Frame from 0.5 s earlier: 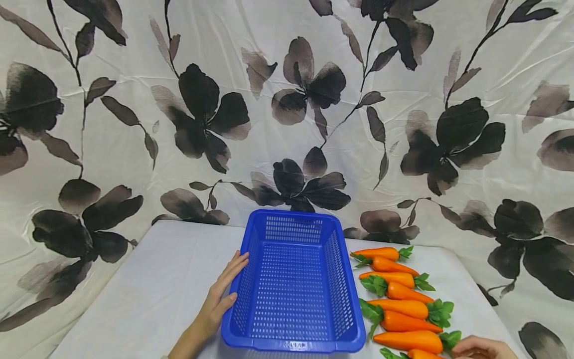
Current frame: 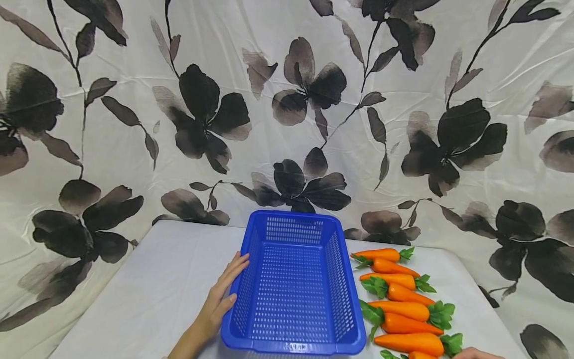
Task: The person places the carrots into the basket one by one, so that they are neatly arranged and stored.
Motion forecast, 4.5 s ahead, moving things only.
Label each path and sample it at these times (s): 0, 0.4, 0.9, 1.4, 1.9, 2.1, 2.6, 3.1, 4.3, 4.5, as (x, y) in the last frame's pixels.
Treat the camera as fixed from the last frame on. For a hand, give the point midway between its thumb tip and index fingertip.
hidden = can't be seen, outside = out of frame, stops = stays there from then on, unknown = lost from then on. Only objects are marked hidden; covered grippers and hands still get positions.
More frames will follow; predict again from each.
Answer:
orange toy carrot with green leaves: (426, 358) (424, 357) (424, 356) (436, 353) (436, 324) (431, 307) (414, 253) (367, 213) (296, 221) (293, 228)

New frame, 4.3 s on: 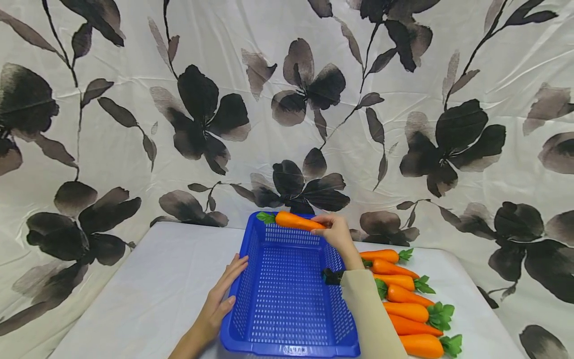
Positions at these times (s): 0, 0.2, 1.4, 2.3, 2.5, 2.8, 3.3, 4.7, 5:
orange toy carrot with green leaves: (295, 221) (292, 229) (291, 246) stops
right hand: (304, 225) (301, 232) (301, 246) (300, 235) (298, 224) (301, 214) (334, 207) (423, 315) (418, 325)

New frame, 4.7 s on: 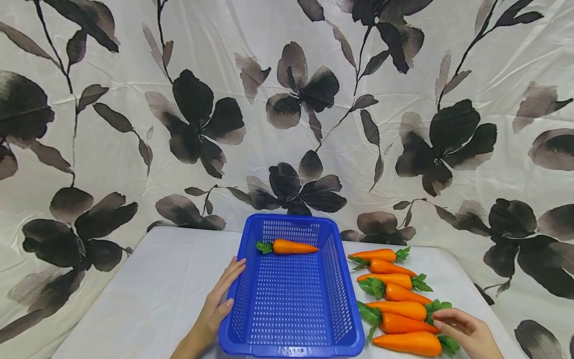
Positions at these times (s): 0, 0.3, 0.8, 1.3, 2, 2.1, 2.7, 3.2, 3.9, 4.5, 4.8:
orange toy carrot with green leaves: (413, 343) (413, 343) (411, 343) (412, 344) (413, 344) (413, 344) (415, 339) (417, 326) (414, 294) (397, 262) (386, 250)
right hand: (421, 314) (415, 324) (415, 333) (416, 337) (414, 337) (414, 338) (416, 334) (420, 325) (418, 293) (400, 261) (389, 248)

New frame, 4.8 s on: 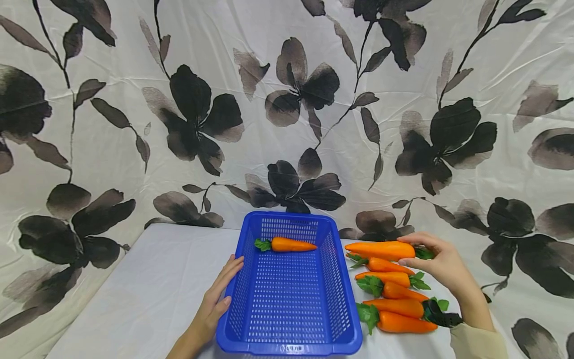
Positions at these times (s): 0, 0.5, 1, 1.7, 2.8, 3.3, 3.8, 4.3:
orange toy carrot with green leaves: (386, 250) (366, 232) (335, 222) (301, 239) (291, 254) stops
right hand: (388, 247) (369, 229) (339, 220) (305, 234) (294, 250) stops

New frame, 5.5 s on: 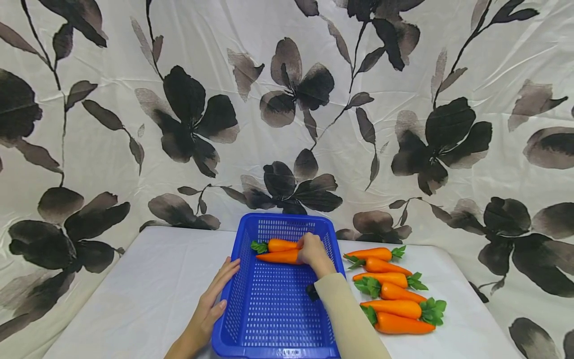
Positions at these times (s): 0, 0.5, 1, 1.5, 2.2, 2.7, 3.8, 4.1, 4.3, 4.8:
right hand: (290, 251) (287, 246) (294, 225) (318, 226) (390, 256) (404, 286) (409, 326) (409, 327) (410, 326) (414, 317)

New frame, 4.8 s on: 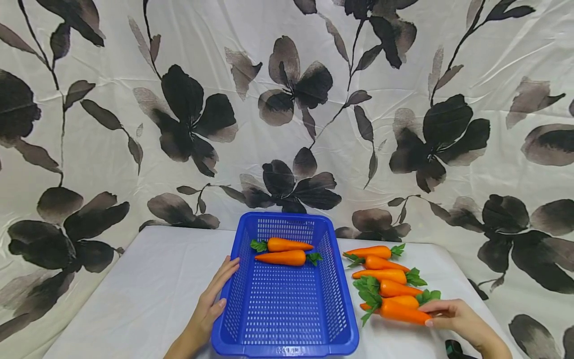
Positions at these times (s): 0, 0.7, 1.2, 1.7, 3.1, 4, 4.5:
orange toy carrot with green leaves: (401, 312) (400, 291) (381, 272) (345, 249) (286, 262) (288, 266) (291, 264)
right hand: (413, 314) (409, 291) (392, 274) (358, 250) (296, 256) (299, 264) (300, 262)

